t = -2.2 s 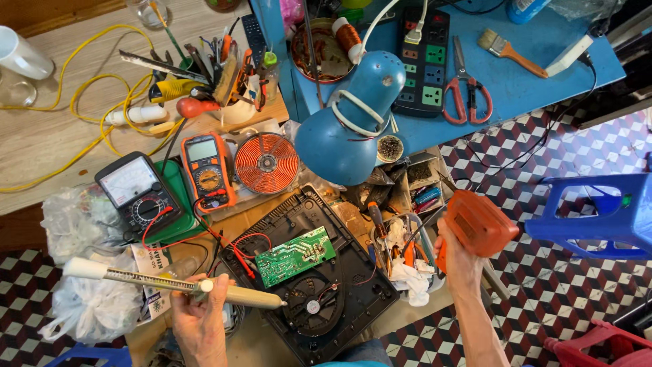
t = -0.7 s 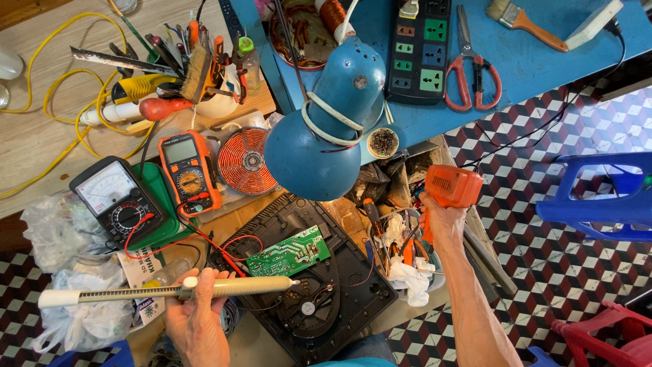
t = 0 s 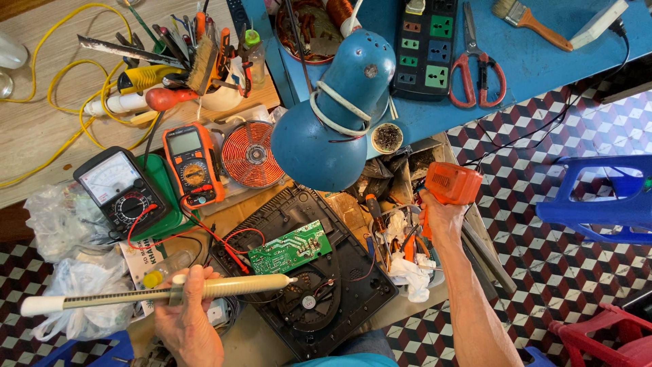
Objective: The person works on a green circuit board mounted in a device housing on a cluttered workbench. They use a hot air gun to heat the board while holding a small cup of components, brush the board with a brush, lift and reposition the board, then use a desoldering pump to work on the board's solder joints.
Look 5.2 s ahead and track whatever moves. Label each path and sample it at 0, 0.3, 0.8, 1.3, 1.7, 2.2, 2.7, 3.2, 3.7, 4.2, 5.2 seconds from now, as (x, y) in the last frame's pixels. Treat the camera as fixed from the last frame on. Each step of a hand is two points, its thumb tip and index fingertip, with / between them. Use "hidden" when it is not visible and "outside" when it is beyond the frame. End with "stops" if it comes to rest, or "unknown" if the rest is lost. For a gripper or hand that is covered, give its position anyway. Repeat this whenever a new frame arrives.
beige desoldering pump with white cap: (165, 293) (128, 299) (129, 277) (138, 283) (141, 270) (203, 250) (222, 254) (220, 257) stops
orange soldering gun: (451, 185) (448, 180) (469, 169) (489, 174) (488, 188) (385, 265) (370, 274) (360, 268) stops
left hand: (194, 275)/(186, 270) (132, 284)/(139, 280) (133, 256)/(127, 250) (168, 262)/(165, 256) (148, 259)/(167, 252) (227, 229)/(229, 230) (246, 230)/(249, 237) (245, 232)/(246, 239) stops
right hand: (422, 191)/(428, 189) (420, 185)/(430, 177) (442, 177)/(447, 174) (452, 183)/(461, 180) (449, 194)/(455, 190) (354, 276)/(358, 274) (342, 288)/(346, 289) (333, 285)/(337, 281) stops

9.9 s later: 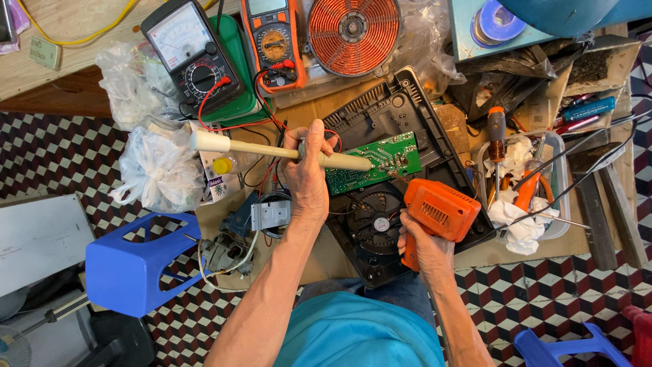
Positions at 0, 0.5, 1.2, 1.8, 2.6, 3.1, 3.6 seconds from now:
beige desoldering pump with white cap: (285, 153) (287, 153) (294, 157) (327, 168) (268, 186) (222, 196) (283, 223)
orange soldering gun: (440, 211) (440, 212) (439, 213) (438, 212) (487, 260) (577, 297) (562, 170)
left hand: (315, 128)/(314, 137) (317, 128)/(316, 137) (329, 133)/(326, 140) (375, 143)/(356, 153) (328, 158)/(304, 145) (235, 164)/(249, 175) (279, 199)/(284, 201)
right hand: (404, 217)/(404, 211) (404, 218)/(404, 212) (403, 220)/(403, 214) (402, 219)/(401, 215) (441, 255)/(438, 247) (517, 283)/(522, 272) (580, 197)/(620, 162)

